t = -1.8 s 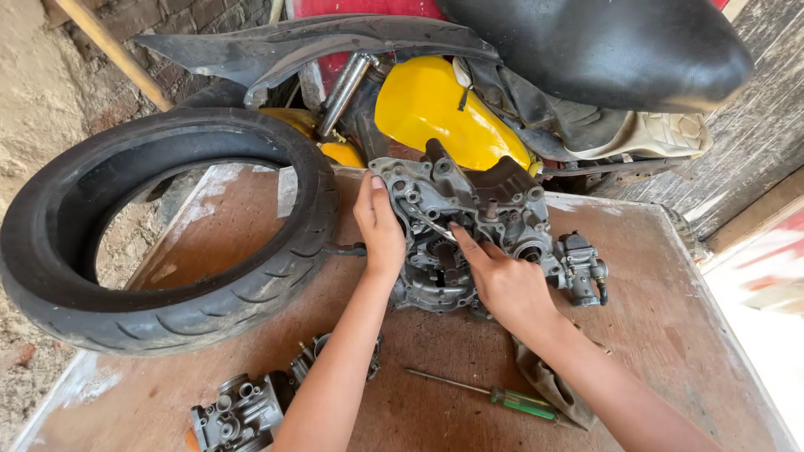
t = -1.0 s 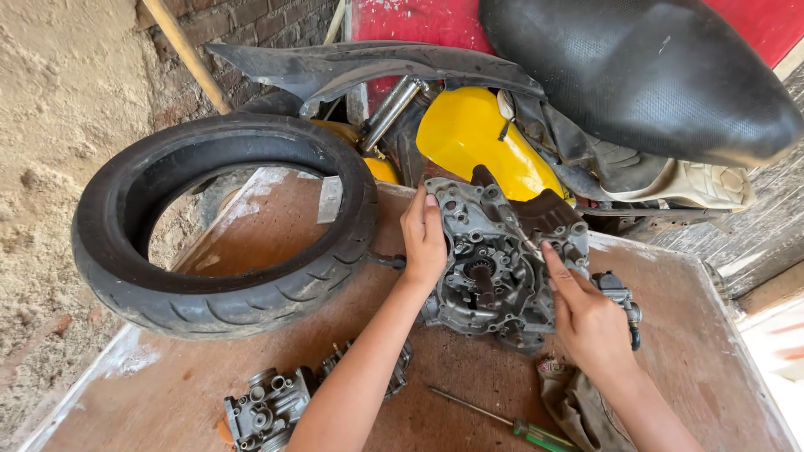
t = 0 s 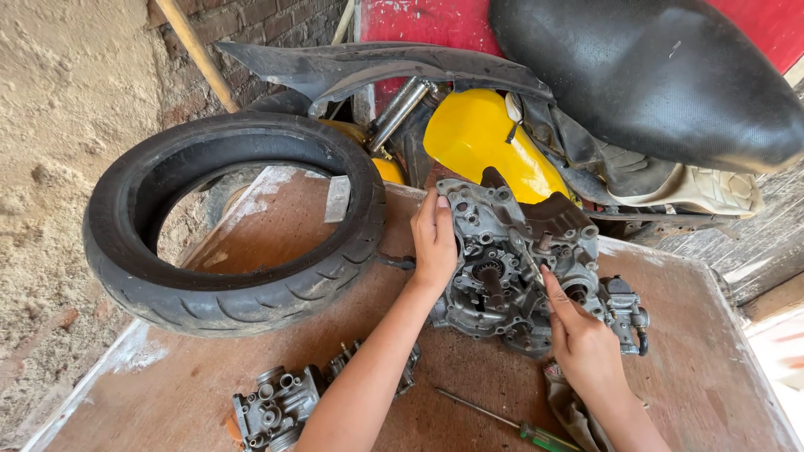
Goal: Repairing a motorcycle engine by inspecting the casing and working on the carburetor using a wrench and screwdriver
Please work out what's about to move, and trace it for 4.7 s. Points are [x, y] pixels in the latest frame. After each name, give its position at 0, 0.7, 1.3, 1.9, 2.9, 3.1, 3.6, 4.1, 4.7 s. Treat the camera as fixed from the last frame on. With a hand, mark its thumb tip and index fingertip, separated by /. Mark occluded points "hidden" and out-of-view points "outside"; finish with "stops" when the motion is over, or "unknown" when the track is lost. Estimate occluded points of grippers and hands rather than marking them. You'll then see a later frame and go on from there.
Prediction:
black and white toothbrush: [539, 275] [521, 293] [512, 298] [513, 266] [511, 262] [495, 257] [479, 231] [484, 240] [524, 234]
left hand: [444, 200]/[451, 210] [443, 203]/[447, 218] [443, 202]/[449, 213] [428, 196]/[452, 208] [422, 193]/[455, 190] stops
right hand: [559, 318]/[548, 270] [549, 338]/[533, 290] [534, 336]/[519, 291] [543, 305]/[527, 258] [539, 299]/[521, 253] [522, 294]/[503, 248] [509, 273]/[494, 223] [515, 282]/[497, 231] [550, 280]/[529, 238]

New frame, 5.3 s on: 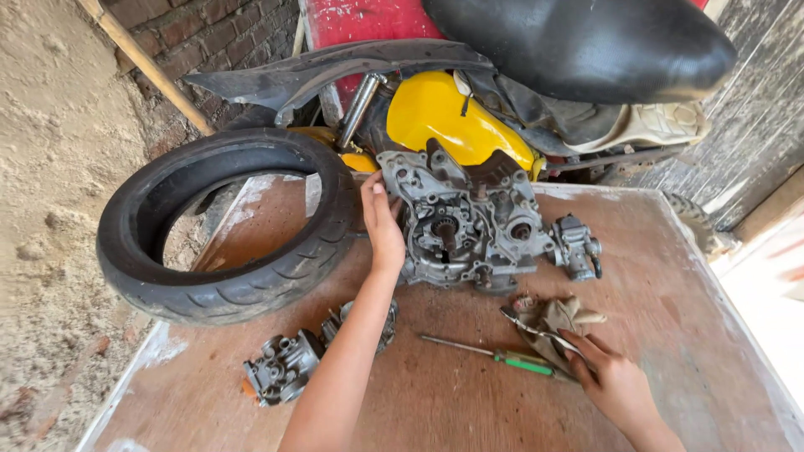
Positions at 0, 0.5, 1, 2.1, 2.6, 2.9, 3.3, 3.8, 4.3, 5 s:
black and white toothbrush: [553, 336] [556, 367] [556, 367] [556, 367] [556, 367] [556, 367] [556, 367] [556, 367] [541, 351] [547, 346]
silver carburetor with black hose: [575, 247] [575, 247] [576, 255] [581, 288] [482, 344] [470, 349] stops
left hand: [376, 190]/[384, 173] [435, 314]/[440, 297] [451, 330]/[456, 311] [457, 329]/[455, 311] [474, 359]/[453, 302] [462, 341]/[457, 307] [456, 326]/[458, 313] [453, 325]/[453, 318] [456, 326]/[452, 309] [475, 341]/[429, 300]
right hand: [576, 362]/[562, 333] [585, 349]/[580, 319] [562, 288]/[611, 256] [622, 308]/[614, 297] [530, 362]/[519, 337] [492, 385]/[497, 343] [481, 397]/[496, 358] [488, 387]/[501, 345] [543, 354]/[547, 344] [548, 356]/[548, 334]

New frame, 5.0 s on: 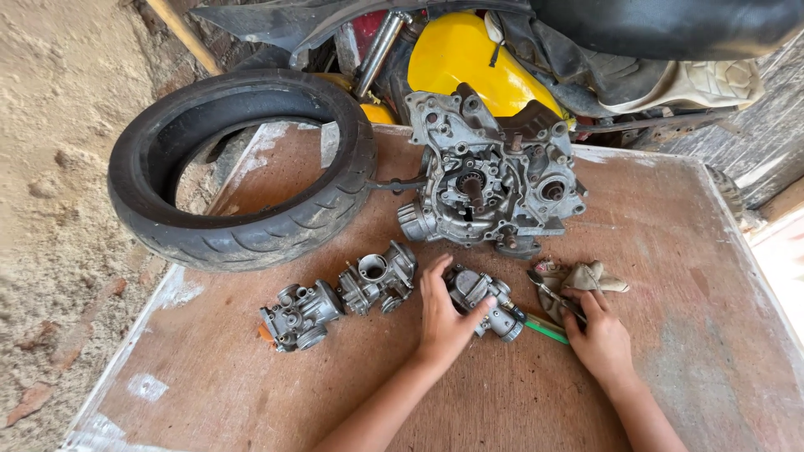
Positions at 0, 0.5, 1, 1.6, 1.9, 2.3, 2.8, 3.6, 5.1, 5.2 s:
black and white toothbrush: [569, 305] [569, 311] [563, 308] [561, 281] [566, 240] [549, 230] [533, 252] [541, 259] [528, 252] [531, 246]
silver carburetor with black hose: [485, 303] [490, 293] [489, 290] [485, 285] [492, 282] [492, 262] [488, 268] stops
left hand: [497, 297]/[448, 254] [494, 302]/[462, 242] [494, 293]/[476, 250] [490, 283]/[469, 251] [493, 286]/[481, 247] [498, 270]/[481, 232] stops
right hand: [568, 316]/[569, 294] [569, 322]/[561, 298] [567, 321]/[560, 299] [575, 294]/[572, 278] [577, 262]/[567, 258] [557, 250]/[554, 264] [539, 262]/[552, 265] [547, 275]/[549, 269] [538, 268]/[538, 266] [540, 263]/[541, 263]

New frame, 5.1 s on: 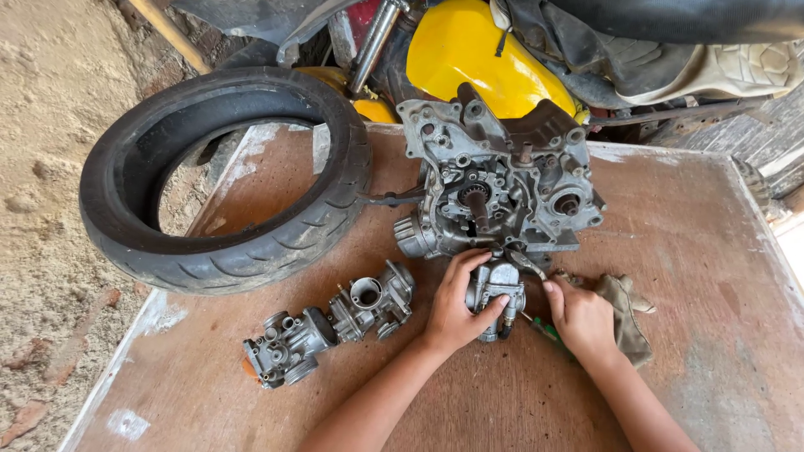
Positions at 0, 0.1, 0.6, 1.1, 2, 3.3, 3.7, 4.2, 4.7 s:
black and white toothbrush: [541, 275] [545, 267] [559, 260] [558, 270] [557, 267] [536, 284] [537, 285] [541, 285] [551, 279]
left hand: [508, 297]/[492, 255] [505, 297]/[490, 254] [504, 296]/[489, 254] [495, 296]/[477, 256] [499, 300]/[486, 263] [500, 299]/[469, 255] [503, 300]/[470, 256] stops
right hand: [552, 286]/[551, 282] [554, 281]/[555, 277] [570, 275]/[570, 287] [568, 283]/[564, 294] [567, 282]/[565, 290] [547, 296]/[553, 294] [548, 296]/[550, 296] [553, 296]/[561, 309] [564, 288]/[571, 298]

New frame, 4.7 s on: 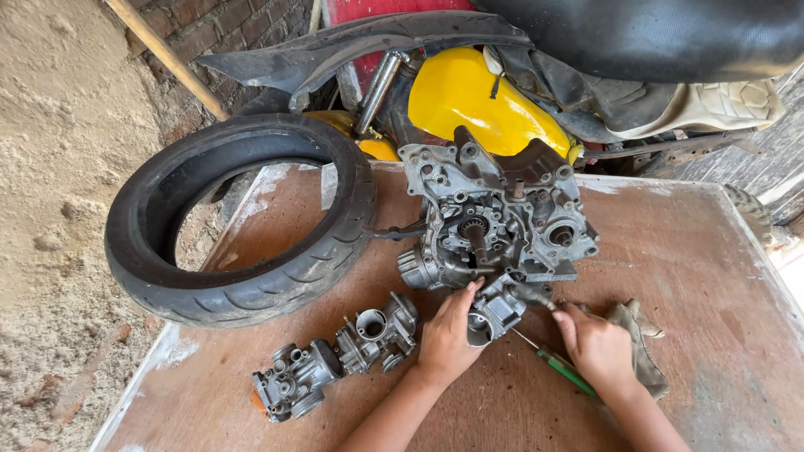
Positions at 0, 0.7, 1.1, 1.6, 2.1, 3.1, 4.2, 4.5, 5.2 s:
black and white toothbrush: [550, 304] [563, 293] [567, 292] [532, 332] [549, 314] [573, 300] [580, 330] [568, 331] [549, 344]
silver carburetor with black hose: [496, 310] [496, 312] [497, 313] [503, 322] [510, 329] [515, 349] [506, 337] [506, 340] [517, 343]
left hand: [496, 323]/[474, 280] [508, 351]/[478, 279] [508, 353]/[483, 280] [508, 342]/[489, 306] [510, 348]/[493, 294] [522, 379]/[516, 318] [516, 365]/[502, 299] [515, 369]/[503, 305] [514, 368]/[514, 312]
right hand: [562, 313]/[571, 323] [574, 307]/[580, 323] [578, 309]/[580, 322] [532, 331]/[548, 334] [561, 319]/[575, 330] [585, 315]/[588, 323] [596, 310]/[599, 328] [588, 311]/[594, 339] [563, 321]/[578, 351]

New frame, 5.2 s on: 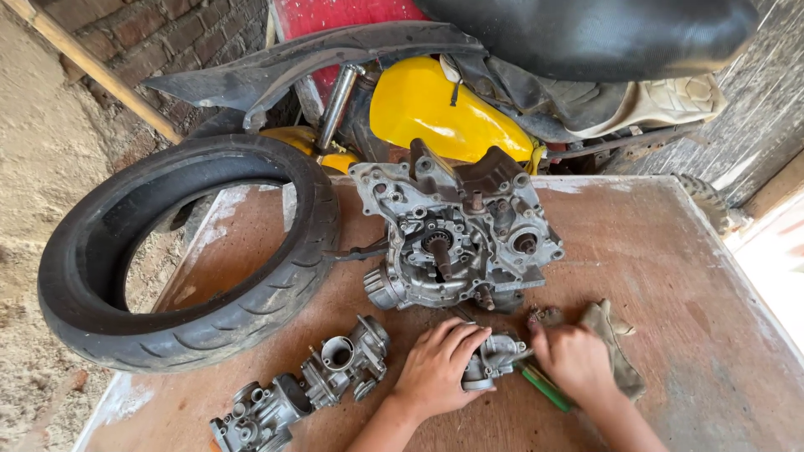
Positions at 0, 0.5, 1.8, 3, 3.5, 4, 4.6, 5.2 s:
black and white toothbrush: [526, 354] [552, 332] [548, 333] [545, 326] [544, 328] [534, 324] [513, 337] [521, 334]
silver carburetor with black hose: [491, 359] [492, 358] [488, 352] [489, 346] [457, 330] [459, 340] stops
left hand: [490, 385]/[486, 327] [494, 384]/[483, 318] [498, 382]/[484, 315] [493, 372]/[487, 319] [454, 337]/[446, 300] [440, 319]/[450, 307] [466, 350]/[448, 303] [458, 341]/[441, 297]
right hand: [538, 329]/[556, 358] [573, 311]/[591, 350] [563, 321]/[577, 346] [561, 321]/[568, 335] [560, 321]/[565, 336] [539, 333]/[539, 341] [519, 351]/[524, 347] [529, 348]/[536, 335]

